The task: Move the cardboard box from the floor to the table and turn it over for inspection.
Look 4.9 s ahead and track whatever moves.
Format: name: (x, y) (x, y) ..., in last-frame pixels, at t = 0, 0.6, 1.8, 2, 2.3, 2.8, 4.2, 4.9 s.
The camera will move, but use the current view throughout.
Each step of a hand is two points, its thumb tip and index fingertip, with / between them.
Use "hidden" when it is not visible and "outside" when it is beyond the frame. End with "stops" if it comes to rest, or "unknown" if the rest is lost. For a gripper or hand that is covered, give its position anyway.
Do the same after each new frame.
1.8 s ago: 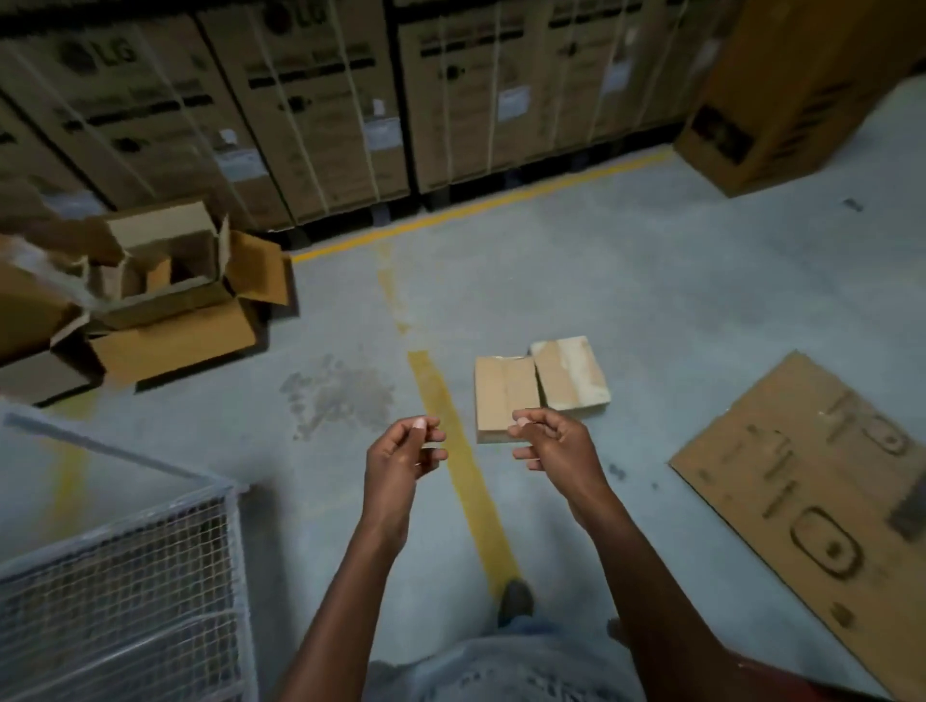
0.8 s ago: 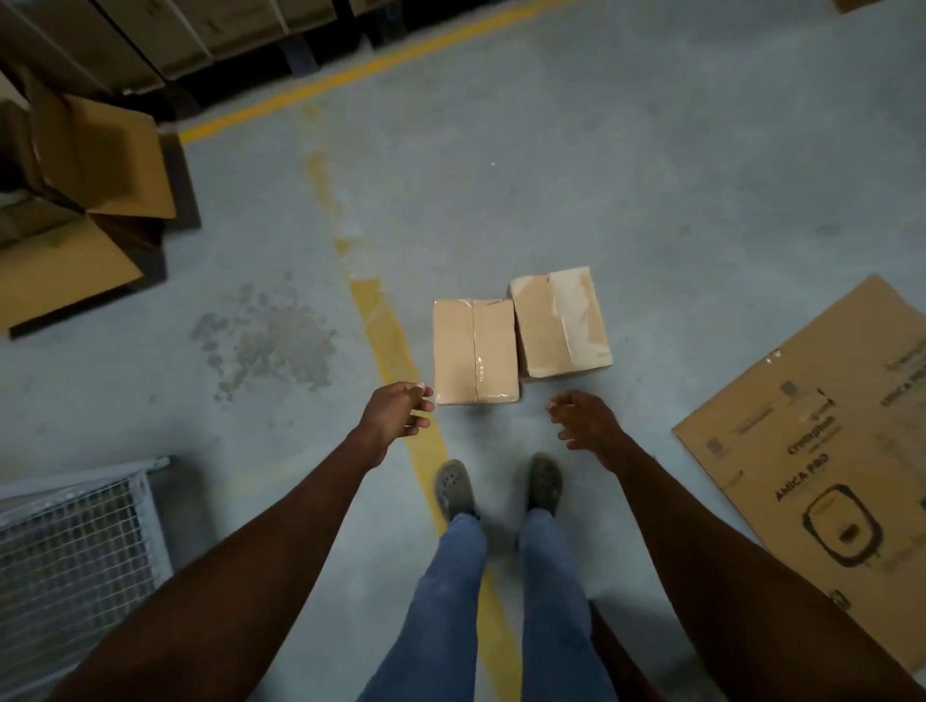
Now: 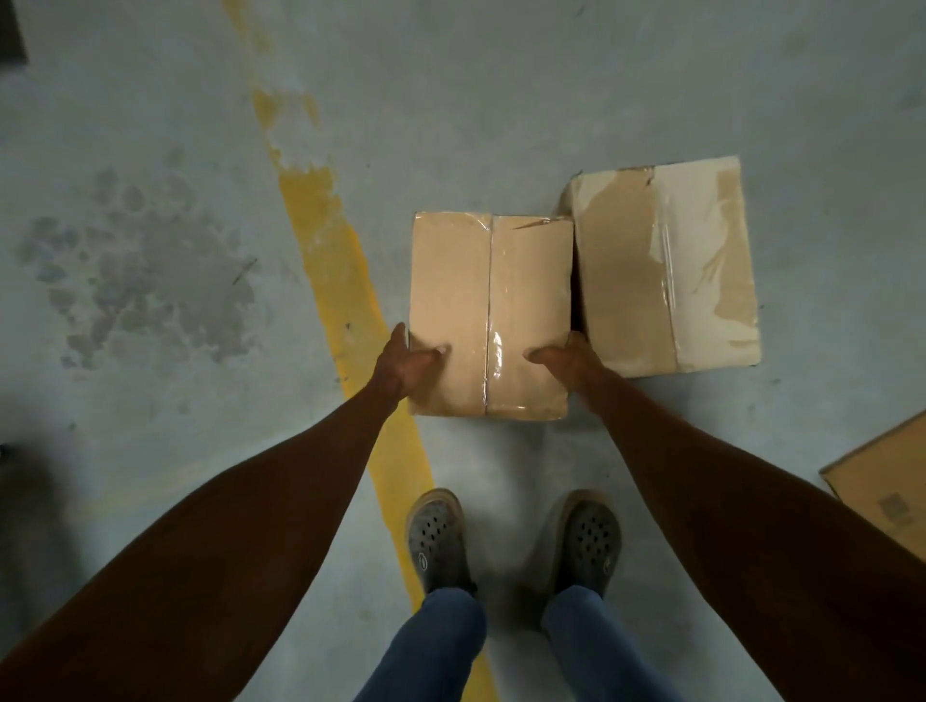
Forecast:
brown taped PICO cardboard box: (491, 316) (469, 320) hidden hidden hidden hidden hidden hidden
left hand: (456, 343)/(408, 327) (405, 360)/(379, 333) unknown
right hand: (515, 350)/(546, 345) (520, 363)/(556, 320) unknown

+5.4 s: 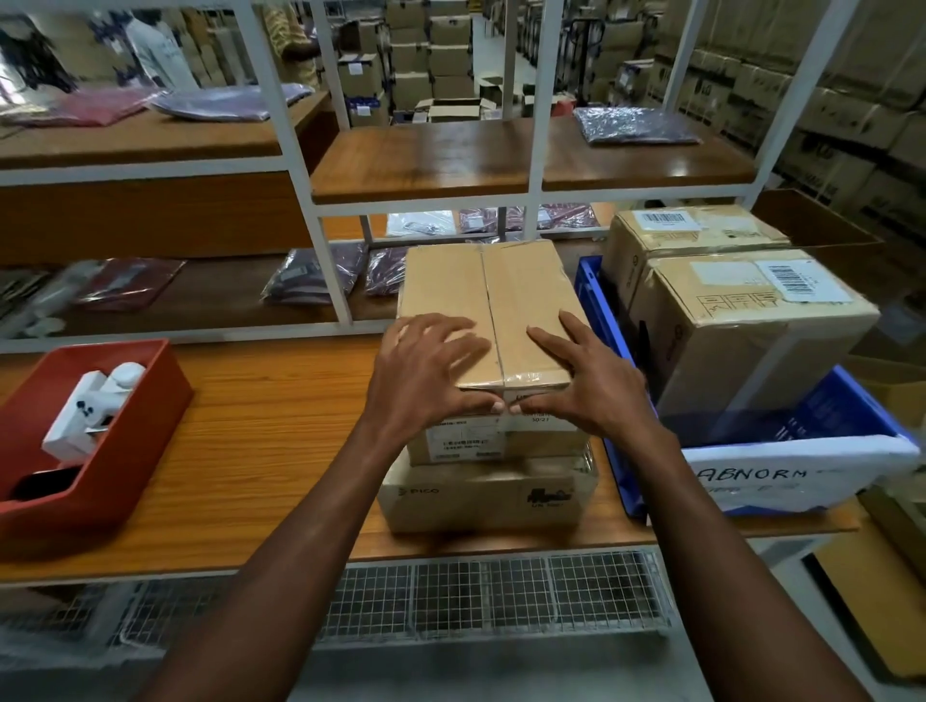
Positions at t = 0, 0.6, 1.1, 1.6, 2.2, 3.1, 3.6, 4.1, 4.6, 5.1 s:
brown taped PICO cardboard box: (493, 349) (500, 345) (509, 315) (483, 279) (513, 296) (520, 297) (506, 286) (520, 262) (513, 320) (508, 347)
left hand: (506, 401)/(486, 337) (452, 332)/(402, 294) (483, 344)/(366, 233) (466, 325)/(413, 231) (459, 300)/(446, 233) (491, 336)/(411, 284) (483, 345)/(390, 283) (499, 366)/(421, 250) (477, 382)/(478, 320) (479, 396)/(469, 349)
right hand: (513, 402)/(531, 320) (532, 327)/(609, 264) (533, 277)/(643, 225) (513, 363)/(511, 279) (541, 270)/(566, 226) (540, 338)/(611, 284) (553, 297)/(613, 267) (541, 306)/(616, 246) (547, 394)/(539, 301) (547, 409)/(534, 335)

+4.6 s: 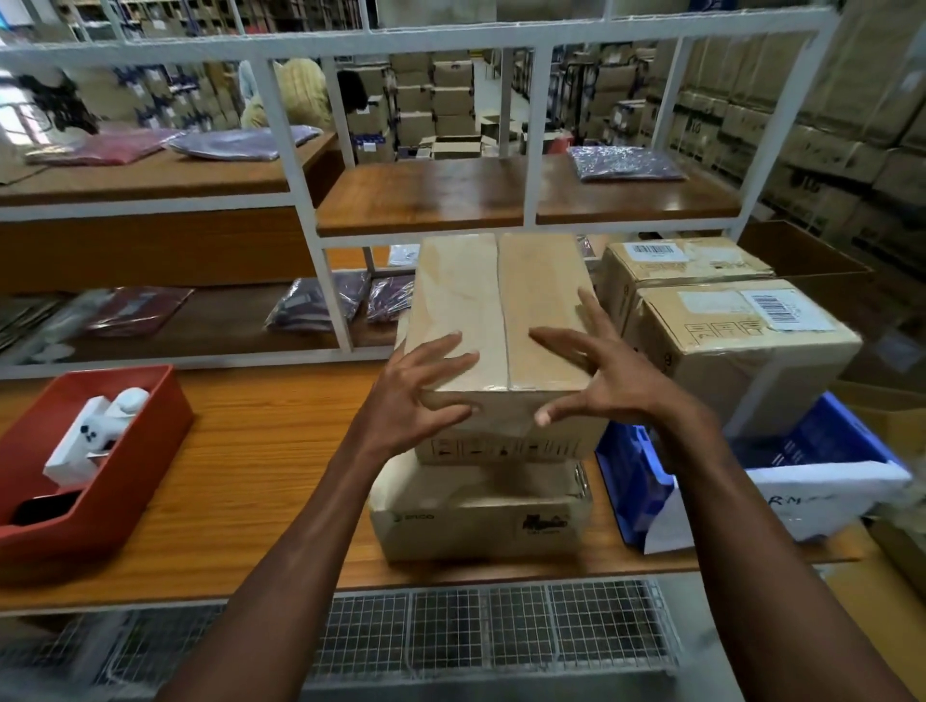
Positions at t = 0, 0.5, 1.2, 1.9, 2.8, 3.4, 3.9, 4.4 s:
brown taped PICO cardboard box: (505, 347) (501, 373) (499, 370) (508, 321) (499, 291) (510, 285) (513, 293) (503, 314)
left hand: (471, 407)/(472, 347) (473, 421)/(464, 375) (486, 442)/(391, 378) (485, 412)/(406, 317) (464, 312)/(372, 262) (462, 341)/(414, 269) (466, 321)/(400, 257) (471, 351)/(389, 269)
right hand: (537, 419)/(531, 329) (540, 434)/(527, 361) (518, 442)/(583, 393) (543, 364)/(615, 300) (563, 290)/(626, 231) (544, 297)/(623, 232) (538, 301)/(622, 242) (527, 349)/(603, 253)

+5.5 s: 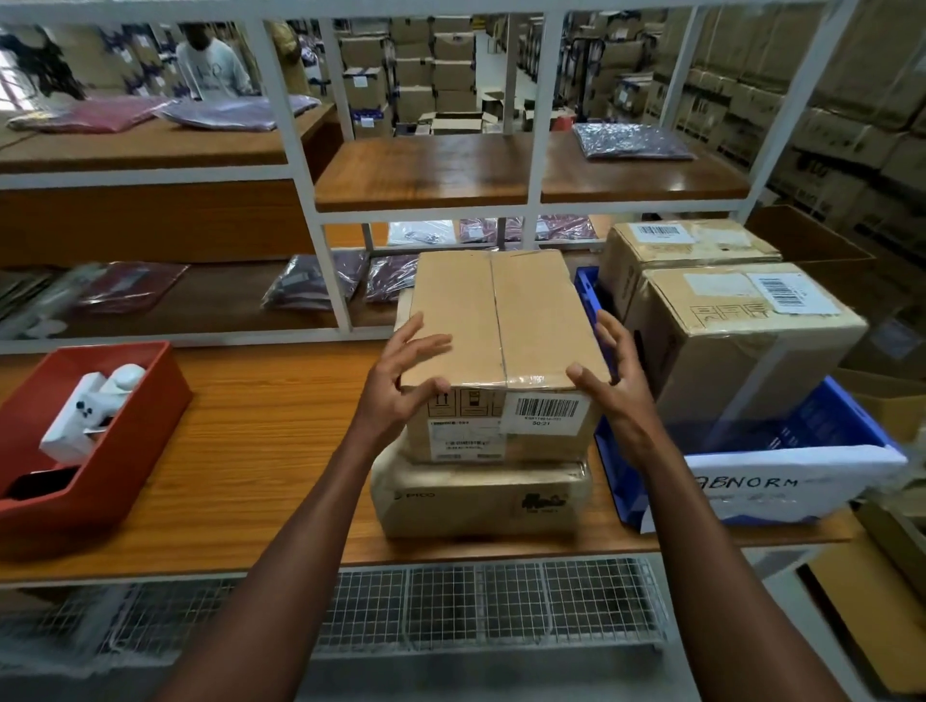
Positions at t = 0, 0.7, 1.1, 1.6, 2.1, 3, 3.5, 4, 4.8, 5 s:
brown taped PICO cardboard box: (501, 355) (496, 329) (511, 279) (525, 260) (533, 264) (484, 300) (472, 304) (480, 301) (518, 274) (519, 266)
left hand: (460, 376)/(448, 334) (452, 329)/(402, 281) (465, 375)/(375, 233) (467, 355)/(385, 228) (489, 352)/(435, 252) (468, 280)/(420, 225) (470, 336)/(398, 261) (480, 370)/(412, 298) (502, 437)/(445, 275) (497, 414)/(492, 306)
right hand: (562, 366)/(596, 310) (540, 353)/(593, 301) (570, 243)/(623, 193) (591, 198)/(628, 157) (663, 168)/(679, 155) (493, 304)/(512, 228) (482, 328)/(566, 234) (485, 331)/(551, 283) (533, 295)/(583, 245) (537, 287)/(585, 238)

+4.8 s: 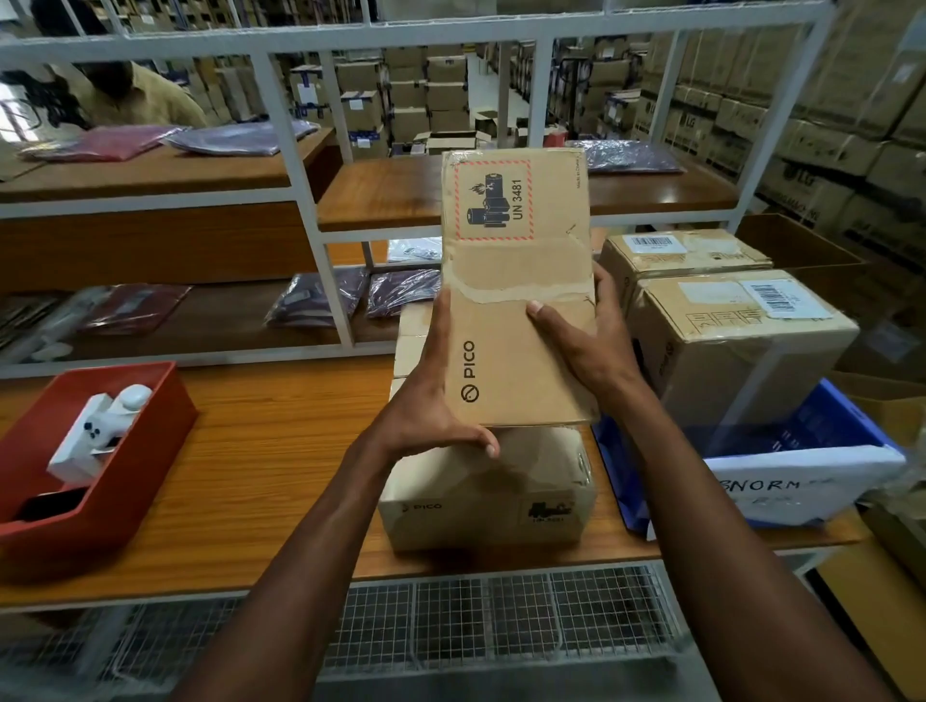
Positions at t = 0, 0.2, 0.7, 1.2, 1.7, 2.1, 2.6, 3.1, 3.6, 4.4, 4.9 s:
brown taped PICO cardboard box: (518, 287) (518, 279) (490, 334) (491, 341) (521, 312) (503, 278) (482, 243) (496, 309) (497, 333) (508, 332) (519, 322)
left hand: (508, 445)/(447, 290) (502, 423)/(494, 318) (471, 315)/(415, 254) (480, 357)/(428, 300) (502, 357)/(427, 268) (487, 353)/(433, 273) (445, 279)/(413, 246) (485, 316)/(424, 254) (476, 304)/(405, 253) (478, 420)/(445, 401) (467, 405)/(443, 389)
right hand: (533, 307)/(579, 258) (536, 299)/(581, 251) (504, 346)/(546, 273) (509, 336)/(576, 252) (531, 314)/(598, 247) (526, 312)/(584, 246) (507, 337)/(561, 199) (539, 262)/(579, 184) (517, 321)/(574, 232) (531, 312)/(592, 263) (535, 284)/(629, 180)

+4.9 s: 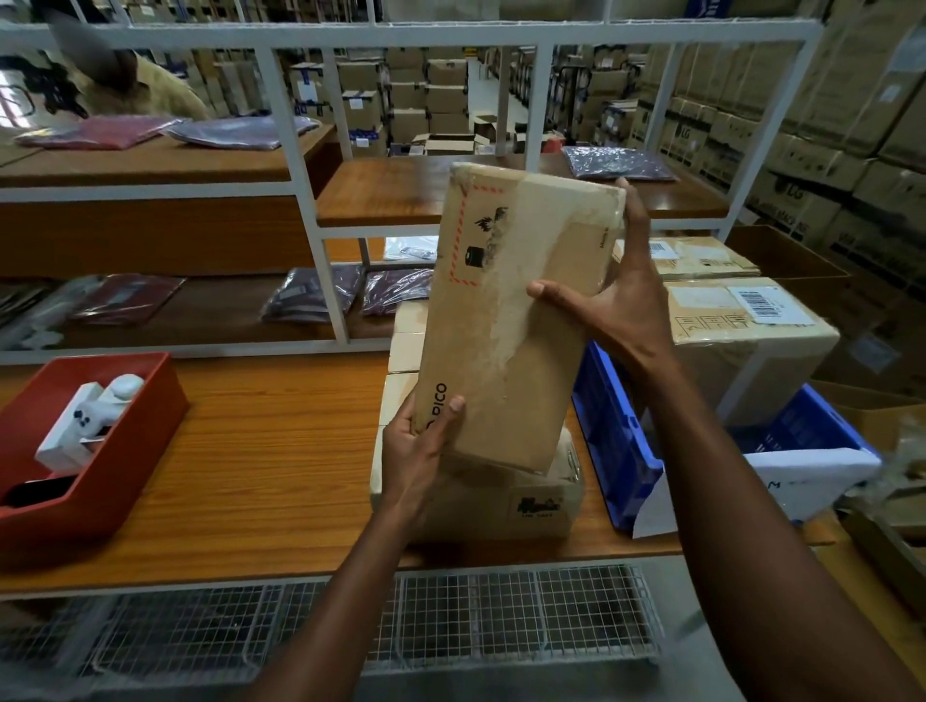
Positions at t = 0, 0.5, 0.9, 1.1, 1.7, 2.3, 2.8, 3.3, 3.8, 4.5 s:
brown taped PICO cardboard box: (514, 318) (498, 299) (490, 336) (491, 357) (486, 347) (487, 370) (503, 302) (493, 313) (512, 344) (521, 341)
left hand: (461, 398)/(438, 383) (413, 368)/(377, 343) (422, 389)/(355, 329) (420, 389)/(360, 336) (420, 389)/(359, 334) (423, 414)/(370, 358) (430, 396)/(375, 307) (397, 298)/(360, 274) (415, 343)/(376, 292) (427, 359)/(388, 280)
right hand: (530, 281)/(623, 184) (589, 315)/(630, 274) (570, 394)/(589, 356) (579, 392)/(590, 366) (579, 380)/(587, 355) (560, 416)/(579, 383) (598, 324)/(618, 312) (584, 312)/(635, 260) (603, 310)/(645, 274) (619, 312)/(643, 288)

